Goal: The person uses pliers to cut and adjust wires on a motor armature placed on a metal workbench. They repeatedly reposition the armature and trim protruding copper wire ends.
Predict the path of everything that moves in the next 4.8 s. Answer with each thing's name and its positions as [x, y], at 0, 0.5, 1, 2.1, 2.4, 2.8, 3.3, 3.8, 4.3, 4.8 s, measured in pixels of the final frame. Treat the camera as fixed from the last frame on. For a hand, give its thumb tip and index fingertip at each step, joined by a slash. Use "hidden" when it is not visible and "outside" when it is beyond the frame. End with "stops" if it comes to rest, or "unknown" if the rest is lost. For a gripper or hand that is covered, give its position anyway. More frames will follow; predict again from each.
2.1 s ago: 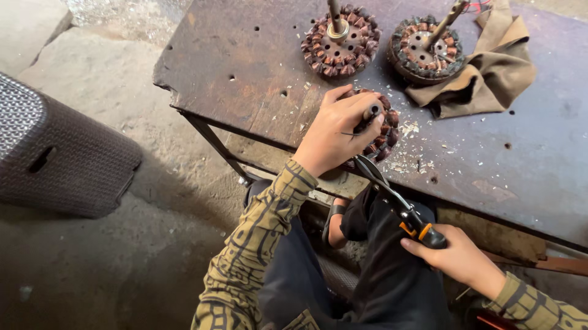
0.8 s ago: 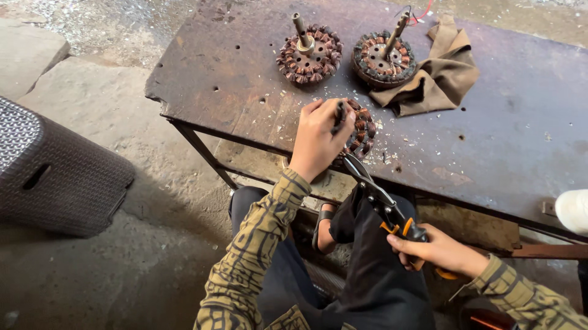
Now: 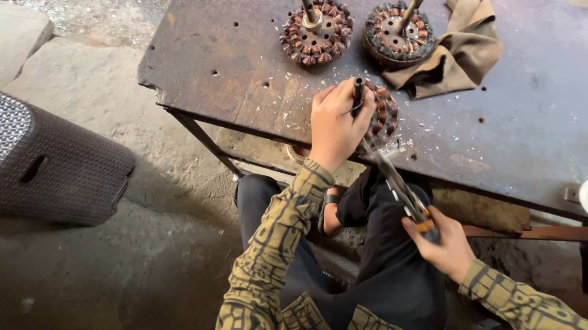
orange-handled metal snips: [411, 204] [469, 208] [437, 227] [472, 176] [457, 177] [397, 195] [423, 214] [421, 217] [424, 230] [484, 167]
copper-wound armature with dark hub and red lead: [367, 117] [372, 112] [369, 113] [373, 123] [371, 125] [369, 125] [379, 122] [374, 119] [361, 116] [365, 117]
bent white sleeved wire piece: hidden [489, 123] [451, 135] stops
left hand: [371, 96]/[368, 98] [378, 87]/[373, 87] [380, 92]/[372, 70] [383, 112]/[387, 105] [382, 114]/[388, 109] [381, 111]/[383, 108] [388, 109]/[376, 103] [377, 107]/[373, 90] [366, 94]/[371, 76] [360, 81]/[364, 80]
right hand: [406, 224]/[423, 224] [442, 242]/[443, 233] [442, 268]/[443, 261] [504, 220]/[502, 191] [491, 218]/[487, 202] [395, 224]/[400, 209] [419, 247]/[421, 226] [430, 227]/[437, 195] [444, 261]/[437, 220] [512, 206]/[521, 158]

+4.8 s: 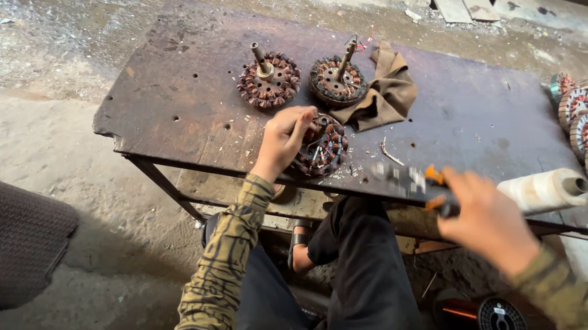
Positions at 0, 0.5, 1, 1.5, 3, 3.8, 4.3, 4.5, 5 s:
orange-handled metal snips: [418, 182] [405, 154] [400, 165] [382, 185] [359, 195] [356, 243] [320, 253] [308, 247] [298, 249]
copper-wound armature with dark hub and red lead: [318, 147] [319, 145] [316, 144] [314, 147] [311, 146] [311, 148] [298, 142] [302, 139] [305, 143]
left hand: [311, 117]/[314, 115] [310, 111]/[304, 108] [307, 110]/[310, 106] [305, 108]/[311, 107] [297, 104]/[307, 107] [299, 147]/[298, 139] [286, 148]/[277, 145] [287, 139]/[279, 137] [298, 152]/[284, 147]
right hand: [444, 213]/[443, 173] [446, 171]/[432, 139] [428, 191]/[426, 159] [401, 213]/[396, 186] [372, 223]/[378, 200] [377, 266]/[371, 229] [351, 269]/[345, 236] [337, 264]/[333, 231] [329, 269]/[323, 236]

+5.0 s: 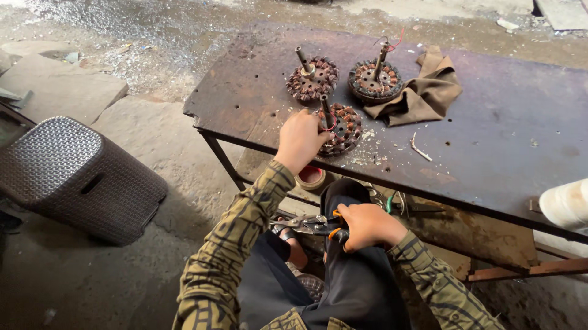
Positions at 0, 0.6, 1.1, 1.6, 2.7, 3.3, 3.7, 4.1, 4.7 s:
orange-handled metal snips: [322, 225] [317, 227] [313, 227] [310, 228] [339, 225] [359, 225] [364, 229] [368, 233] [378, 232]
copper-wound armature with dark hub and red lead: [334, 129] [339, 127] [337, 129] [338, 129] [337, 124] [338, 123] [343, 127] [342, 142] [336, 141]
left hand: [328, 137]/[316, 132] [334, 130]/[322, 121] [323, 132]/[323, 125] [334, 130]/[327, 125] [325, 131]/[334, 127] [336, 129]/[334, 132] [338, 133]/[343, 135] [340, 164]/[350, 156] [332, 164]/[339, 150]
right hand: [348, 248]/[347, 218] [340, 249]/[338, 217] [337, 248]/[336, 218] [335, 248]/[334, 217] [358, 254]/[355, 215] [375, 250]/[372, 209] [382, 258]/[380, 216] [389, 259]/[381, 211] [400, 240]/[400, 214]

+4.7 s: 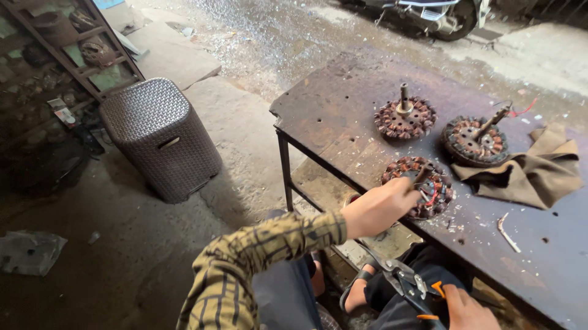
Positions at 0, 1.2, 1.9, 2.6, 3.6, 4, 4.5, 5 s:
orange-handled metal snips: [416, 291] [421, 294] [414, 285] [430, 301] [430, 305] [437, 305] [437, 304] [431, 307]
copper-wound armature with dark hub and red lead: [417, 186] [425, 191] [421, 178] [414, 177] [417, 178] [424, 175] [424, 170] [428, 167]
left hand: [404, 208]/[418, 197] [418, 205]/[406, 191] [413, 181]/[405, 175] [407, 176]/[400, 171] [405, 194]/[404, 185] [412, 175]/[411, 170] [414, 173]/[415, 171] [424, 159]/[429, 162]
right hand: [440, 311]/[448, 282] [426, 327]/[446, 282] [422, 327]/[441, 283] outside/[458, 296] outside/[459, 299] outside/[463, 298] outside/[464, 298] outside/[464, 300]

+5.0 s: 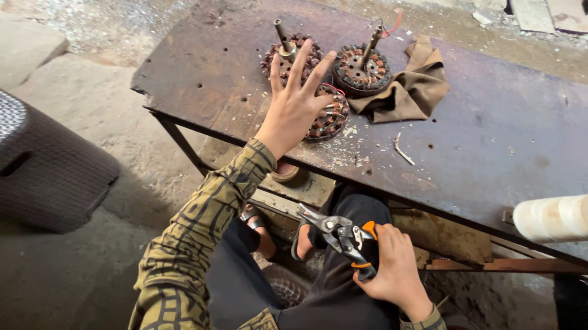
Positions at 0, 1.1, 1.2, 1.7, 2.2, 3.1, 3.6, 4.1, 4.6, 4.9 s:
orange-handled metal snips: [352, 241] [360, 236] [361, 235] [362, 235] [361, 238] [398, 198] [325, 203] [327, 210] [336, 214] [445, 252]
copper-wound armature with dark hub and red lead: [320, 112] [313, 115] [314, 116] [314, 116] [314, 116] [321, 126] stops
left hand: [317, 105]/[321, 106] [313, 128]/[318, 107] [314, 130]/[319, 108] [299, 147]/[297, 134] [329, 124]/[330, 107] [331, 117]/[320, 112] [331, 121]/[322, 114] [331, 122]/[323, 117] [325, 109]/[318, 107] [325, 110]/[316, 111]
right hand: [358, 270]/[376, 226] [361, 265]/[379, 223] [361, 265]/[378, 223] [361, 267]/[377, 222] [363, 274]/[375, 228] [405, 245]/[378, 227] [329, 236]/[296, 237] [315, 236]/[299, 234] [316, 238]/[318, 232] [394, 263]/[395, 242]

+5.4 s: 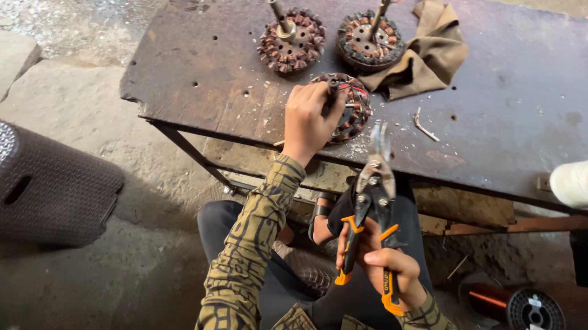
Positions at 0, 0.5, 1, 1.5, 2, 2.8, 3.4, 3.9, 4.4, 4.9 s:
orange-handled metal snips: [373, 206] [364, 194] [374, 199] [375, 190] [356, 198] [367, 201] [430, 205] [372, 218] [359, 194] [354, 211]
copper-wound armature with dark hub and red lead: [337, 107] [338, 106] [338, 106] [341, 104] [341, 110] [344, 113] [342, 118] stops
left hand: [343, 92]/[333, 94] [347, 97]/[335, 98] [347, 94]/[336, 97] [347, 95]/[335, 98] [344, 97]/[333, 100] [347, 99]/[336, 97] [342, 99]/[327, 103] [316, 115]/[301, 102] [362, 227]/[348, 195] [378, 224]/[372, 205]
right hand: [377, 252]/[350, 215] [372, 236]/[339, 227] [390, 240]/[351, 228] [389, 230]/[359, 232] [342, 218]/[349, 214] [361, 233]/[372, 215] [410, 249]/[408, 208] [389, 245]/[391, 213] [387, 225]/[393, 209] [389, 242]/[392, 222]

